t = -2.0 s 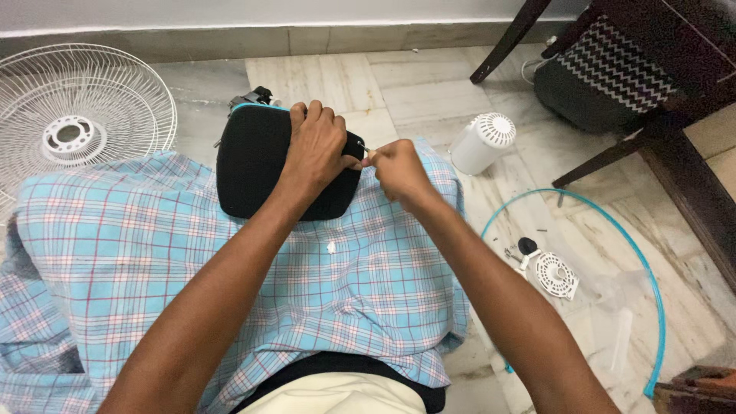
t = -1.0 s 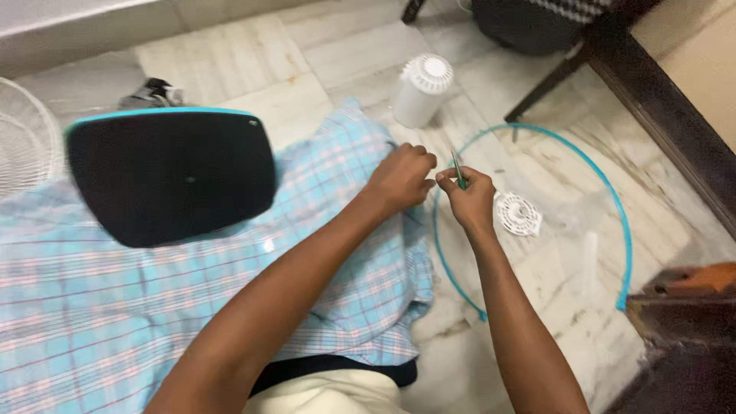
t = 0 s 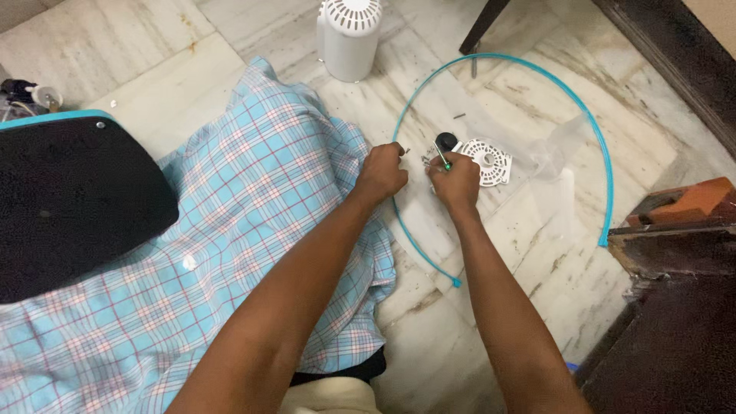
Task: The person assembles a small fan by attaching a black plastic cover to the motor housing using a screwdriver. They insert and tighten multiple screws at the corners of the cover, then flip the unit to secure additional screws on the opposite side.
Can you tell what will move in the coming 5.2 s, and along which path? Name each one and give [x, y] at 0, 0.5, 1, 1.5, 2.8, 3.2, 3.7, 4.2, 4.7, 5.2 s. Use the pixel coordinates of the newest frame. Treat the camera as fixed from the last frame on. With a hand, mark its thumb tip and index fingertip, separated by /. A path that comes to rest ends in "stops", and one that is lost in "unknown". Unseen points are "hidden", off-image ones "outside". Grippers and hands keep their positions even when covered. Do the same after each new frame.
fan body with black base cover and blue trim: [55, 207] [55, 207] [55, 207] [55, 207] [73, 206] [122, 193] [146, 180] stops
small green-handled screwdriver: [443, 160] [431, 164] [431, 160] [429, 158] outside outside outside outside outside outside
left hand: [399, 172]/[399, 154] [400, 171]/[399, 155] [401, 170]/[398, 157] [399, 170]/[398, 156] outside outside outside outside outside outside
right hand: [429, 169]/[435, 162] [424, 169]/[429, 171] [424, 165]/[434, 166] [422, 163]/[429, 163] outside outside outside outside outside outside

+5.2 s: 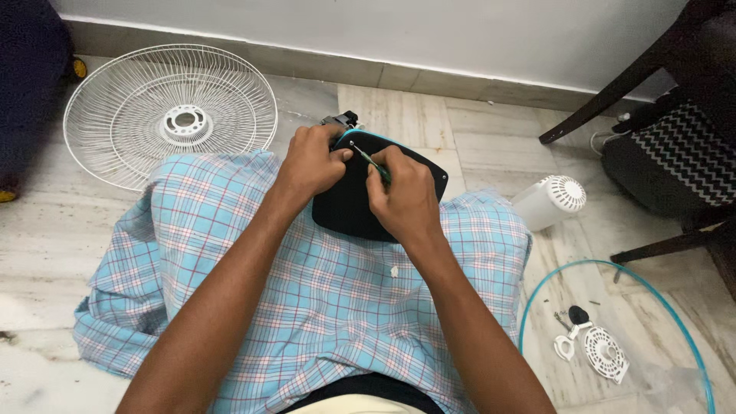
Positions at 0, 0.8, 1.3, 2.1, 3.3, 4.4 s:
small green-handled screwdriver: [373, 162] [371, 158] [361, 154] stops
right hand: [371, 166]/[376, 166] [367, 163]/[373, 161] [361, 160]/[372, 176] stops

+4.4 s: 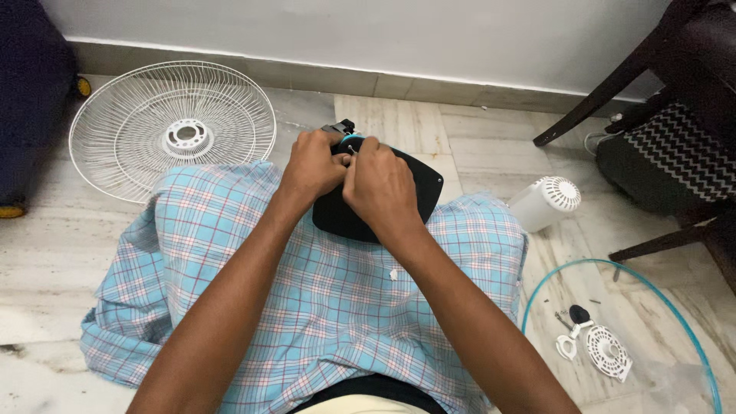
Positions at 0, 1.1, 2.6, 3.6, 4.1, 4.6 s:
right hand: [353, 160]/[367, 160] [363, 171]/[370, 170] [358, 156]/[370, 179] [359, 155]/[365, 179] [367, 175]/[366, 168] [361, 151]/[368, 173]

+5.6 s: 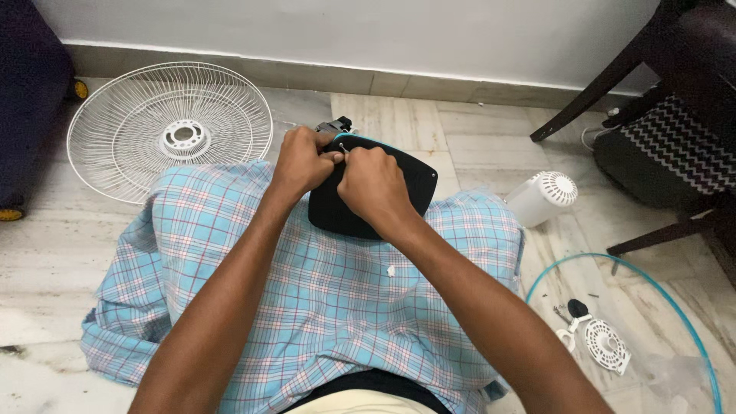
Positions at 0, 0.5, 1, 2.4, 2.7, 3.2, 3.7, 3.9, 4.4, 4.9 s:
left hand: [341, 156]/[340, 146] [341, 155]/[342, 144] [341, 156]/[341, 147] [339, 156]/[341, 144] [339, 158]/[342, 143] [344, 152]/[344, 141] [344, 153]/[347, 142] [345, 151]/[345, 139] [343, 152]/[343, 140] [345, 150]/[345, 131]
right hand: [350, 166]/[356, 174] [353, 168]/[361, 160] [356, 176]/[359, 175] [349, 177]/[348, 166] [345, 152]/[353, 164] [352, 156]/[361, 165] [368, 174]/[362, 165] [362, 173]/[359, 167] [355, 145]/[355, 160] [360, 160]/[367, 159]

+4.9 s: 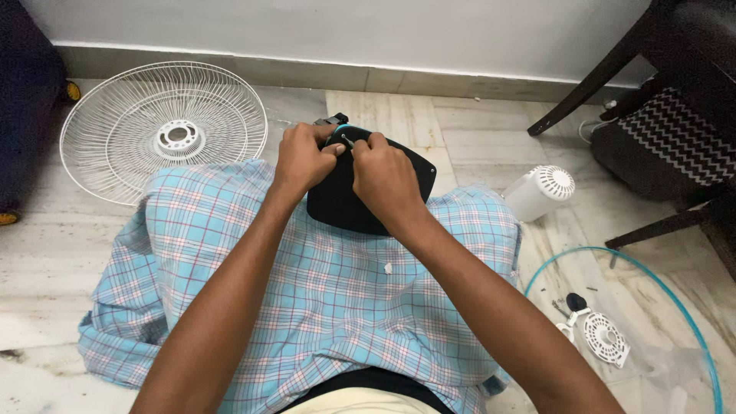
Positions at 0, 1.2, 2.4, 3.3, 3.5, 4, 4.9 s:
small green-handled screwdriver: [351, 144] [353, 146] [600, 274] [576, 282] [577, 281] [575, 284] [583, 277]
left hand: [342, 147]/[342, 127] [341, 149]/[342, 131] [572, 267]/[575, 258] [542, 278]/[547, 268] [543, 278]/[545, 267] [540, 275]/[542, 265] [538, 270]/[541, 262]
right hand: [357, 156]/[364, 155] [360, 140]/[354, 164] [588, 273]/[588, 275] [568, 284]/[569, 280] [570, 285]/[571, 280] [562, 288]/[565, 285] [577, 281]/[576, 276]

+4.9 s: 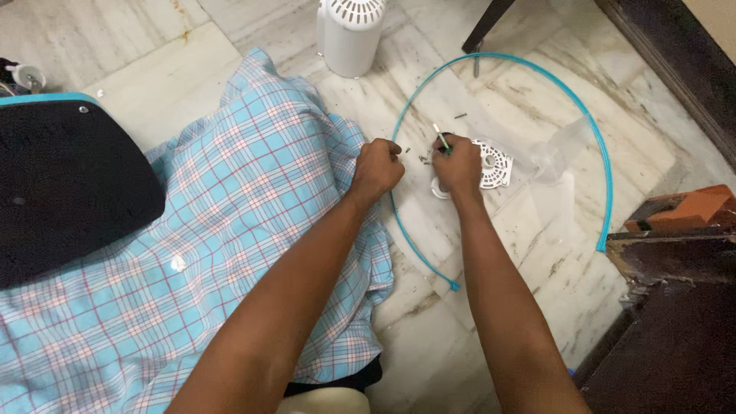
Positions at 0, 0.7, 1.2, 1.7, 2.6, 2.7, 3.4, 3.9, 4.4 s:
fan body with black base cover and blue trim: [44, 189] [44, 189] [44, 189] [44, 189] [44, 189] [40, 182] [64, 156] [57, 145] [84, 136]
small green-handled screwdriver: [444, 143] [445, 146] [445, 142] [366, 119] [18, 232] [15, 243] outside outside outside
left hand: [393, 162]/[396, 149] [396, 165]/[398, 152] [396, 161]/[399, 149] [343, 113]/[345, 107] outside outside outside outside outside
right hand: [438, 152]/[438, 145] [434, 155]/[437, 152] [433, 152]/[442, 153] [351, 117]/[352, 131] outside outside outside outside outside

